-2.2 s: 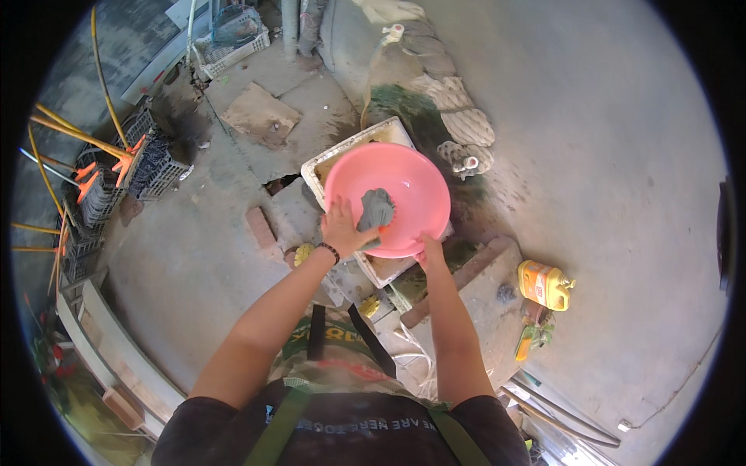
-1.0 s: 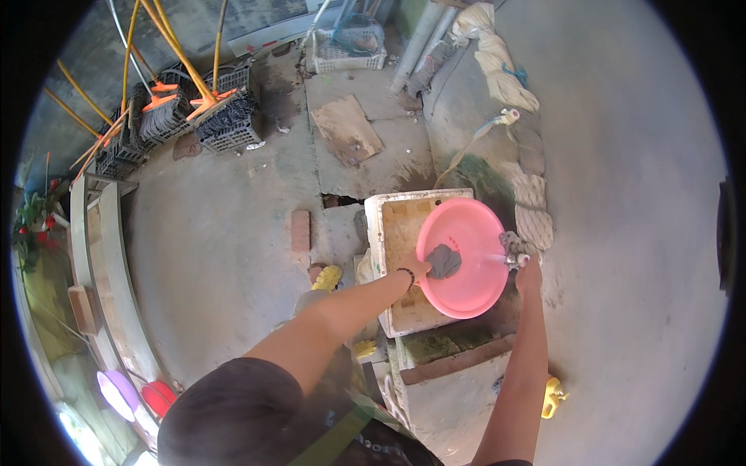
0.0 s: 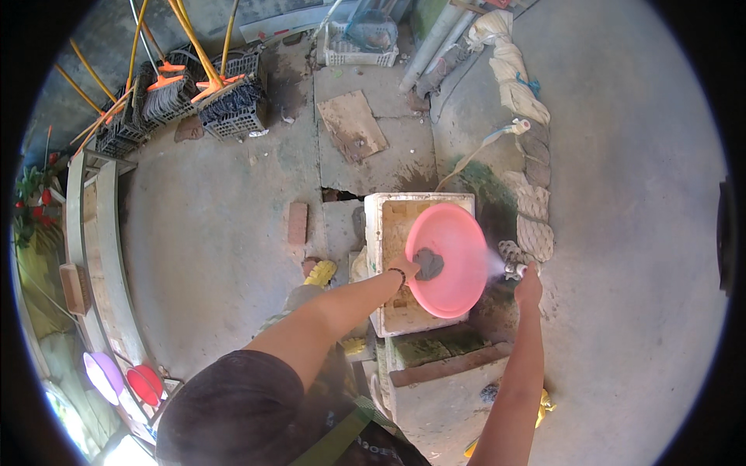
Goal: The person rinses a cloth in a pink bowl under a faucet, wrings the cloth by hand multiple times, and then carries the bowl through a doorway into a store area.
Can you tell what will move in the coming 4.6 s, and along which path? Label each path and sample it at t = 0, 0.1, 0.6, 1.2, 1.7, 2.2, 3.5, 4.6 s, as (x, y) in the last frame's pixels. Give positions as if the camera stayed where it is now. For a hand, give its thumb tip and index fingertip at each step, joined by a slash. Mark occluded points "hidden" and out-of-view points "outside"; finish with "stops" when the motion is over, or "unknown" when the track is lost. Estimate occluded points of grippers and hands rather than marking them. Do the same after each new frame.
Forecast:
pink plastic bowl: (448, 260) (447, 261) (445, 263) (457, 273) (458, 271) (456, 268) (436, 392) (440, 413)
grey cloth: (428, 263) (428, 264) (426, 265) (435, 273) (437, 272) (436, 268) (422, 396) (452, 425)
left hand: (416, 267)/(414, 258) (415, 268)/(412, 260) (411, 267)/(410, 258) (419, 277)/(419, 267) (419, 275)/(422, 261) (420, 272)/(422, 258) (394, 382)/(401, 372) (443, 421)/(459, 410)
right hand: (526, 279)/(528, 269) (526, 282)/(529, 268) (523, 283)/(527, 273) (525, 282)/(528, 271) (524, 278)/(528, 272) (522, 272)/(529, 273) (435, 430)/(447, 431) (466, 432)/(467, 430)

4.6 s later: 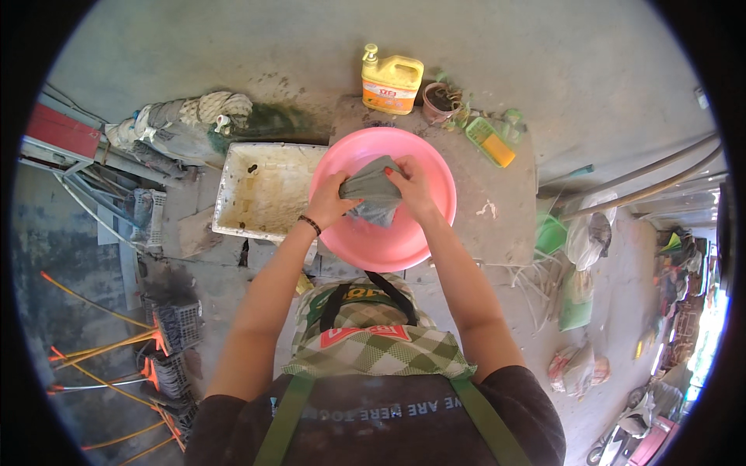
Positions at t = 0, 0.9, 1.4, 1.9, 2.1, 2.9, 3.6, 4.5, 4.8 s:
grey cloth: (373, 190) (367, 197) (341, 200) (359, 195) (364, 193) (369, 203) (346, 188) (380, 179) (371, 199)
left hand: (360, 203)/(351, 181) (345, 199)/(342, 191) (344, 193)/(342, 179) (353, 205)/(343, 202) (355, 192)/(348, 193) (350, 186)/(342, 186) (316, 166)/(328, 158) (330, 166)/(328, 152) (346, 202)/(339, 187)
right hand: (388, 171)/(390, 169) (384, 201)/(393, 182) (350, 182)/(356, 180) (387, 211)/(385, 195) (379, 201)/(387, 181) (395, 198)/(396, 200) (389, 180)/(389, 182) (436, 159)/(445, 163) (376, 210)/(386, 182)

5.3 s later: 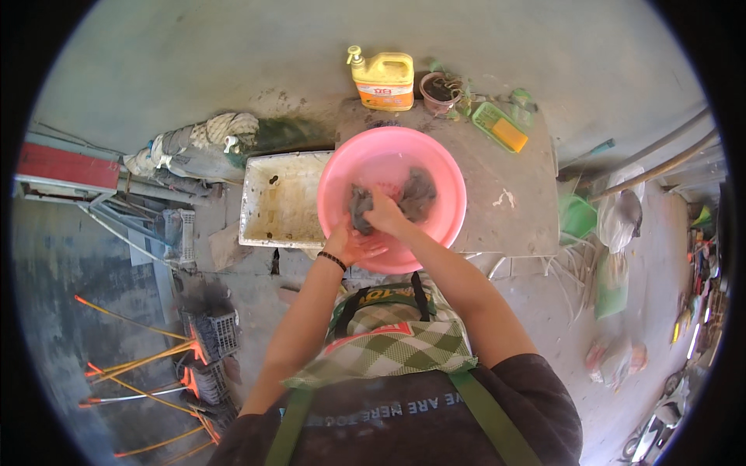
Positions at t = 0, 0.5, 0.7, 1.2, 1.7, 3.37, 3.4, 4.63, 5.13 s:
grey cloth: (386, 203) (355, 195) (355, 207) (370, 194) (343, 201) (365, 210) (368, 211) (372, 203) (379, 202)
left hand: (356, 213)/(371, 218) (344, 178)/(361, 177) (349, 184)/(363, 185) (343, 202)/(336, 199) (331, 172)/(350, 170) (350, 183)/(365, 185) (355, 185)/(368, 187) (357, 187)/(367, 185) (362, 204)/(356, 208)
right hand: (367, 212)/(368, 187) (346, 196)/(347, 187) (353, 186)/(357, 183) (399, 211)/(399, 192) (331, 213)/(330, 195) (358, 182)/(367, 183) (365, 180)/(374, 184) (371, 178)/(379, 186) (411, 214)/(407, 193)

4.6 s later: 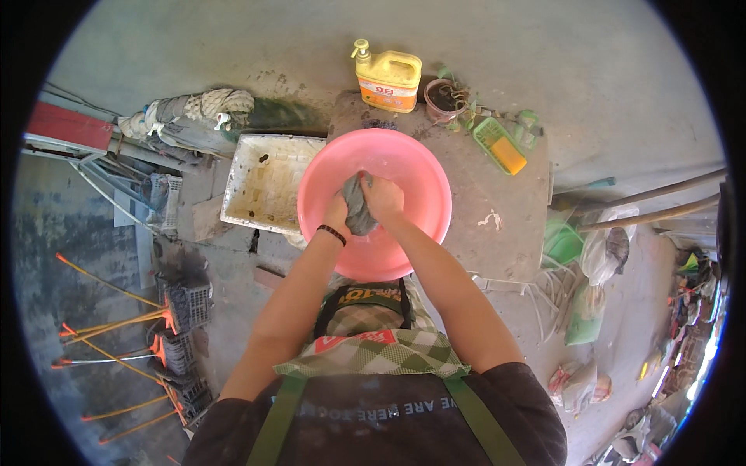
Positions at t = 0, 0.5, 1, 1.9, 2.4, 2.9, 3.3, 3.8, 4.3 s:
grey cloth: (358, 204) (365, 203) (340, 202) (372, 202) (388, 193) (382, 208) (385, 201) (387, 210) (384, 210)
left hand: (345, 185)/(356, 184) (347, 203)/(341, 204) (355, 176)/(365, 182) (373, 210)/(380, 219) (369, 183)/(385, 190) (374, 196)/(397, 207) (403, 215)/(402, 214) (407, 220)/(402, 223) (398, 219)/(389, 211)
right hand: (360, 179)/(368, 187) (395, 220)/(395, 198) (327, 204)/(332, 196) (395, 237)/(392, 215) (403, 166)/(405, 155) (394, 173)/(372, 180) (376, 176)/(371, 175) (369, 195)/(373, 195) (375, 191)/(380, 190)

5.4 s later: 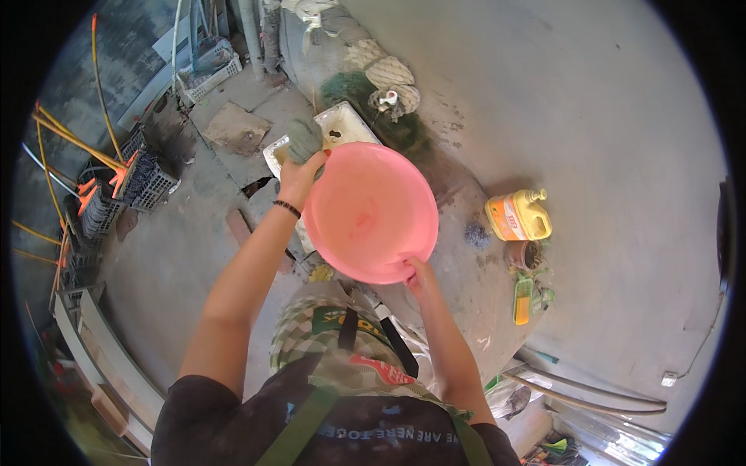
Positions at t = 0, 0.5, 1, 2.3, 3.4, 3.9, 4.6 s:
pink plastic bowl: (369, 213) (369, 192) (370, 170) (343, 148) (344, 151) (349, 154) (346, 159)
grey cloth: (303, 141) (257, 188) (256, 217) (338, 136) (338, 139) (343, 141) (339, 147)
left hand: (326, 155)/(323, 154) (276, 199)/(272, 194) (274, 224)/(270, 221) (330, 183)/(330, 181) (329, 183)/(329, 181) (329, 191)/(330, 188) (325, 198)/(325, 194)
right hand: (408, 260)/(404, 255) (398, 197)/(399, 200) (398, 156)/(403, 158) (386, 115)/(408, 107) (402, 107)/(394, 95) stops

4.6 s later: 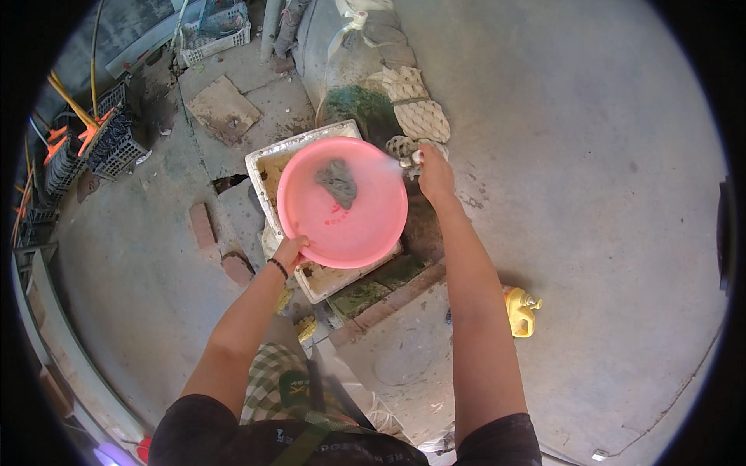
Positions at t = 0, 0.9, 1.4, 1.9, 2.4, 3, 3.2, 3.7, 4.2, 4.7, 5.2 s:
pink plastic bowl: (343, 202) (348, 196) (345, 200) (341, 199) (341, 202) (339, 219) (331, 229) (342, 334) outside outside outside
grey cloth: (337, 183) (338, 177) (334, 182) (330, 183) (329, 188) (329, 203) (323, 216) (338, 329) outside outside outside
left hand: (307, 242)/(308, 233) (312, 233)/(312, 224) (309, 236)/(310, 229) (307, 234)/(307, 228) (305, 236)/(305, 230) (291, 258)/(294, 245) (258, 268)/(265, 247) (249, 341)/(256, 329) (359, 452)/(360, 445) outside outside
right hand: (429, 166)/(422, 149) (427, 163)/(422, 149) (430, 166)/(423, 150) (428, 165)/(422, 148) (430, 167)/(423, 151) (413, 158)/(426, 158) (401, 232)/(427, 221) (353, 392)/(373, 363) outside outside outside

